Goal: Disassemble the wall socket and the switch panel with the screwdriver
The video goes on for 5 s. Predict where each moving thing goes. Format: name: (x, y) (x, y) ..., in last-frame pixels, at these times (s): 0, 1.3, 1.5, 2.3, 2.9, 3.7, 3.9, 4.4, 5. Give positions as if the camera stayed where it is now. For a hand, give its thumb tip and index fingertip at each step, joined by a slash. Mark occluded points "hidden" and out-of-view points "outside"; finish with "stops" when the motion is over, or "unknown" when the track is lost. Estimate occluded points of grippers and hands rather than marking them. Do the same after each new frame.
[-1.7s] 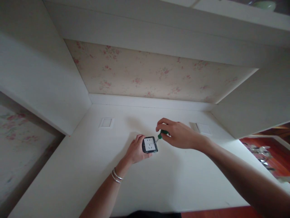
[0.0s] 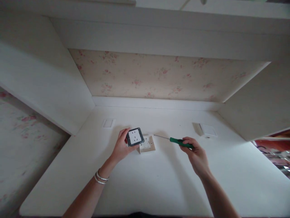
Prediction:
green-handled screwdriver: (174, 140) (166, 145) stops
black-rimmed wall socket module: (135, 137) (148, 149) (147, 150) (146, 150) (146, 152) (145, 153) stops
left hand: (137, 145)/(131, 129) (150, 160)/(144, 138) (149, 162)/(143, 139) (138, 150)/(140, 148) (138, 152)/(139, 148) (140, 156)/(141, 154) (139, 155)/(140, 153) (139, 153)/(141, 153) (137, 152)/(141, 152)
right hand: (182, 145)/(184, 144) (157, 150)/(153, 144) (156, 150)/(151, 146) (155, 151)/(151, 147) (155, 154)/(150, 149) (154, 154)/(150, 151) stops

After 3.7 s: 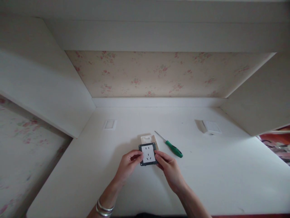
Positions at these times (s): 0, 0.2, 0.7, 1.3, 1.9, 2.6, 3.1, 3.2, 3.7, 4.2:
left hand: (144, 157)/(144, 155) (143, 156)/(143, 154) (142, 154)/(144, 154) (140, 153)/(144, 153) (140, 152)/(138, 158) (139, 153)/(139, 155) (139, 155)/(143, 155) (139, 154)/(142, 155) (140, 152)/(140, 152) (147, 158)/(150, 156)
right hand: (157, 155)/(153, 151) (157, 155)/(155, 150) (157, 156)/(154, 150) (157, 157)/(155, 150) (152, 157)/(151, 153) (152, 158)/(150, 154) (155, 157)/(154, 154) (155, 158)/(154, 154) (154, 160)/(153, 155) (151, 161)/(149, 157)

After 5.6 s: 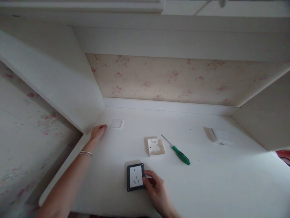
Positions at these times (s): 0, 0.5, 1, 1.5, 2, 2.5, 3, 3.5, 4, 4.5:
green-handled screwdriver: (176, 150) (176, 150) (176, 150) (176, 150) (176, 150) (176, 150) (176, 150) (176, 150) (179, 149) (235, 134)
black-rimmed wall socket module: (136, 177) (137, 168) (133, 153) (113, 123) (105, 116) (107, 117) stops
white socket back box: (156, 147) (156, 147) (156, 147) (154, 146) (142, 128) (125, 115) (122, 113) stops
right hand: (144, 178)/(142, 174) (145, 170)/(143, 162) (146, 158)/(145, 152) (163, 156)/(160, 154) (145, 135)/(144, 137) (127, 120)/(129, 118) (141, 130)/(138, 127) (184, 144)/(182, 141) (181, 152)/(181, 150) (227, 134)/(229, 139)

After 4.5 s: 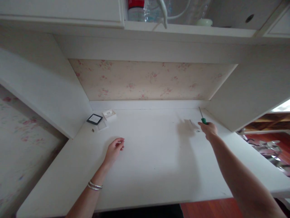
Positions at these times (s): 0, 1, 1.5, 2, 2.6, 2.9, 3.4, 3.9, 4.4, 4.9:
green-handled screwdriver: (203, 120) (172, 130) (154, 135) (154, 137) (153, 140) (153, 141) (154, 141) (153, 140) (152, 143) (158, 143)
white switch panel with box: (195, 125) (167, 132) (151, 135) (139, 138) stops
left hand: (124, 141)/(124, 140) (129, 142)/(130, 141) (133, 146)/(135, 144) (135, 148)/(134, 139) (133, 145)/(133, 139) (134, 146)/(134, 140) (134, 146)/(135, 140) (135, 146)/(135, 141) (129, 145)/(131, 138) (143, 147)/(134, 133)

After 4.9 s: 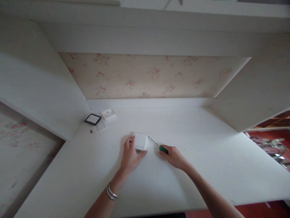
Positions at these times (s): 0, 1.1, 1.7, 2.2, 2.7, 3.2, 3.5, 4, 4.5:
green-handled screwdriver: (161, 148) (162, 147) (160, 149) (164, 148) (168, 147) (162, 132) (153, 124) (163, 130) (162, 137)
white switch cover frame: hidden hidden (136, 140) (120, 133) (117, 123) stops
left hand: (145, 151)/(135, 136) (135, 150)/(129, 137) (137, 152)/(129, 137) (123, 140)/(114, 132) (124, 126)/(118, 122) (136, 150)/(132, 132) (140, 156)/(136, 133) (140, 156)/(136, 136) (141, 156)/(138, 138)
right hand: (161, 151)/(163, 155) (163, 151)/(163, 152) (162, 153)/(161, 152) (164, 152)/(165, 155) (167, 152)/(168, 143) (163, 139)/(164, 134) (157, 124)/(160, 120) (171, 122)/(171, 123) (169, 130)/(171, 130)

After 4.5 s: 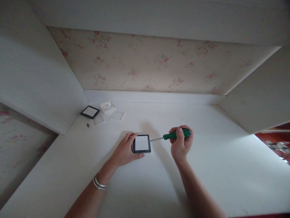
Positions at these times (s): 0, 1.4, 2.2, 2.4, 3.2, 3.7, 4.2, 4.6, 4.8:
green-handled screwdriver: (170, 136) (171, 143) (169, 141) (169, 141) (169, 148) (171, 142) (170, 142) stops
right hand: (180, 129)/(181, 128) (181, 138)/(184, 139) (182, 135)/(180, 137) (182, 136)/(179, 138) (176, 144)/(182, 144) (183, 136)/(179, 139) (182, 137)/(175, 140) (181, 136)/(175, 139) (180, 135)/(176, 137)

